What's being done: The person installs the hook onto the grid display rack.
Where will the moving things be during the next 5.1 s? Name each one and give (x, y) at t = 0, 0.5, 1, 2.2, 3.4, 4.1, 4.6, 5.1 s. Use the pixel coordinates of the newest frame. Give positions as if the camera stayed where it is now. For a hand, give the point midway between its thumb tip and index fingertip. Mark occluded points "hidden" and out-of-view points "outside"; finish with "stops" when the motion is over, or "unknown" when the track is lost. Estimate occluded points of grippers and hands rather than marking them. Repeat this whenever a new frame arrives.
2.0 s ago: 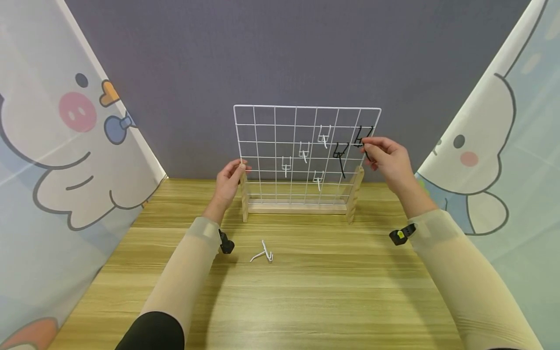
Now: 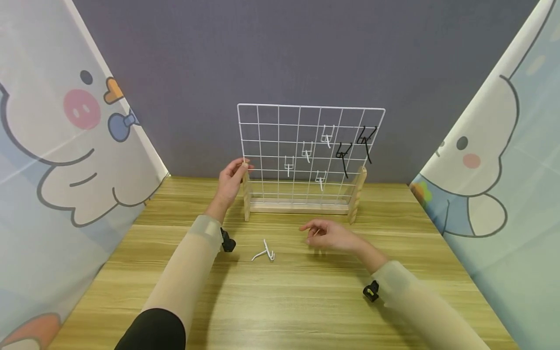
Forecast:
white metal display hook: (267, 251) (267, 251) (267, 251) (266, 251) (283, 243) stops
right hand: (304, 239) (281, 246) (267, 240) (263, 247) (293, 247) (291, 246) (285, 245) (287, 248)

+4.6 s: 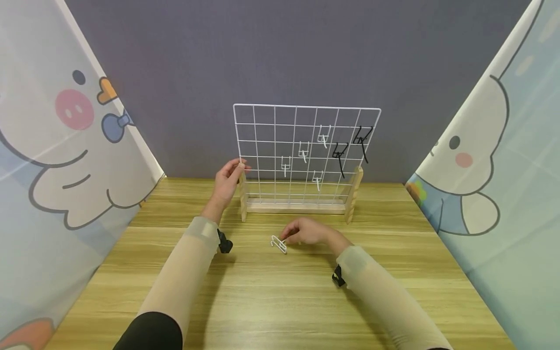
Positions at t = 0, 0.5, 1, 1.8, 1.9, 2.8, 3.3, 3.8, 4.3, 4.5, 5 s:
white metal display hook: (279, 244) (279, 244) (279, 240) (277, 226) (277, 221) (267, 173) (266, 151) (266, 139) (266, 131) stops
right hand: (282, 245) (284, 248) (283, 247) (279, 233) (277, 228) (266, 178) (263, 154) (262, 141) (261, 133) stops

